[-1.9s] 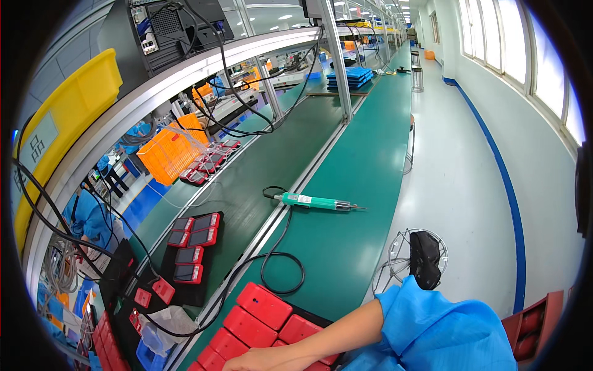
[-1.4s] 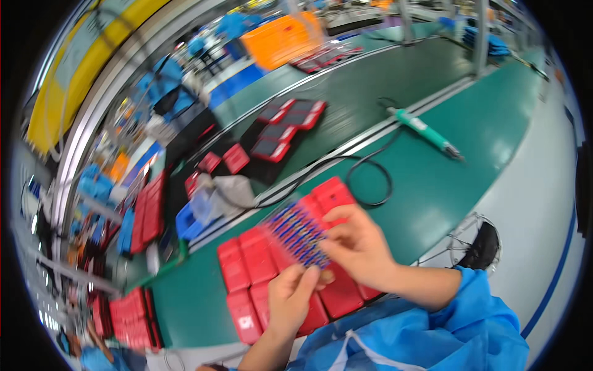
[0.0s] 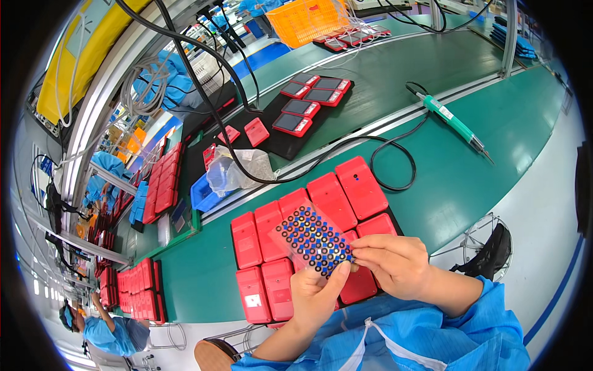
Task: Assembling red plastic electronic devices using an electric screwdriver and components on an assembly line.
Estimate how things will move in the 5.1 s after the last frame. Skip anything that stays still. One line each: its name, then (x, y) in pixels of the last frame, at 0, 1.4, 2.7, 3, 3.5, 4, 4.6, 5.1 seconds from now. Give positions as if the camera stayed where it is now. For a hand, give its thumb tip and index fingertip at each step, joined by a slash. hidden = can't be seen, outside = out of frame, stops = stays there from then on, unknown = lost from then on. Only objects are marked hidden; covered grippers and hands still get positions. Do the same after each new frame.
clear sheet of black ring stickers with blue tabs: (312, 239) (305, 256) (303, 266) (301, 278) (291, 268) (293, 271) (298, 268) (301, 279)
black ring sticker with blue tab: (352, 255) hidden (381, 238) stops
black ring sticker with blue tab: hidden hidden hidden (336, 288) (346, 255) stops
left hand: (345, 267)/(350, 257) (335, 278)/(338, 277) (324, 286)/(338, 279) (331, 294)/(339, 291) (315, 290)/(320, 286) (318, 292)/(322, 286) (325, 294)/(331, 285) (328, 299)/(332, 298)
right hand: (366, 258)/(361, 250) (400, 259)/(393, 245) (349, 285)/(343, 276) (348, 290)/(343, 284) (364, 264)/(353, 255) (368, 273)/(361, 261) (336, 288)/(325, 279) (339, 287)/(336, 282)

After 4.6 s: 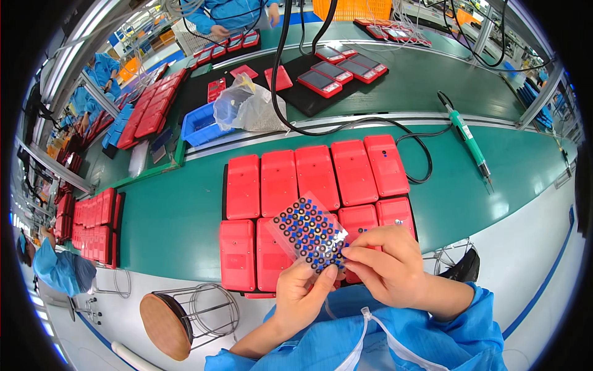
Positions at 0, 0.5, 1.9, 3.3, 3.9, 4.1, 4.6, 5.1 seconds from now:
clear sheet of black ring stickers with blue tabs: (310, 233) (310, 247) (301, 228) (280, 227) (276, 227) (282, 229) stops
black ring sticker with blue tab: hidden (344, 263) hidden (352, 161) stops
left hand: (331, 270)/(338, 260) (334, 276)/(337, 275) (317, 264)/(321, 264) (302, 265)/(310, 263) (291, 260)/(297, 265) (295, 262)/(303, 267) (301, 260)/(308, 270) (299, 260)/(307, 273)
right hand: (354, 263)/(351, 250) (356, 264)/(355, 257) (371, 176)/(363, 163) (323, 244)/(320, 233) (334, 168)/(328, 161) (334, 177)/(325, 165) (335, 175)/(329, 166) (332, 178)/(330, 173)

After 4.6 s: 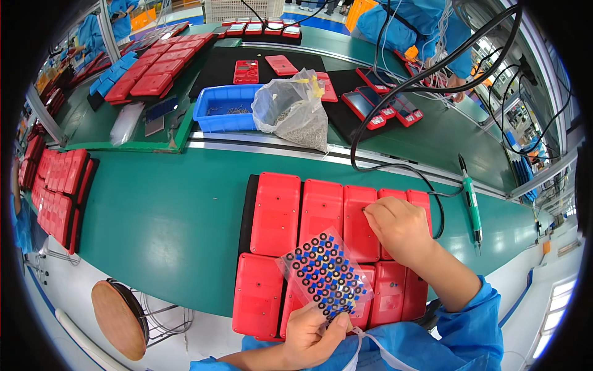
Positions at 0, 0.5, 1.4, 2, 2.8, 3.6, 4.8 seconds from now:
clear sheet of black ring stickers with blue tabs: (324, 275) (324, 275) (325, 276) (323, 276) (317, 270) (308, 283) (249, 267)
left hand: (345, 315)/(348, 323) (340, 313)/(345, 325) (343, 317)/(346, 324) (341, 318)/(345, 332) (336, 309)/(341, 312) (295, 311)/(301, 310) (273, 308)/(281, 313)
right hand: (378, 223)/(376, 214) (376, 226)/(375, 221) (380, 222)/(377, 213) (378, 228)/(380, 225) (369, 300)/(370, 290) (357, 318)/(359, 312) (347, 218)/(338, 207)

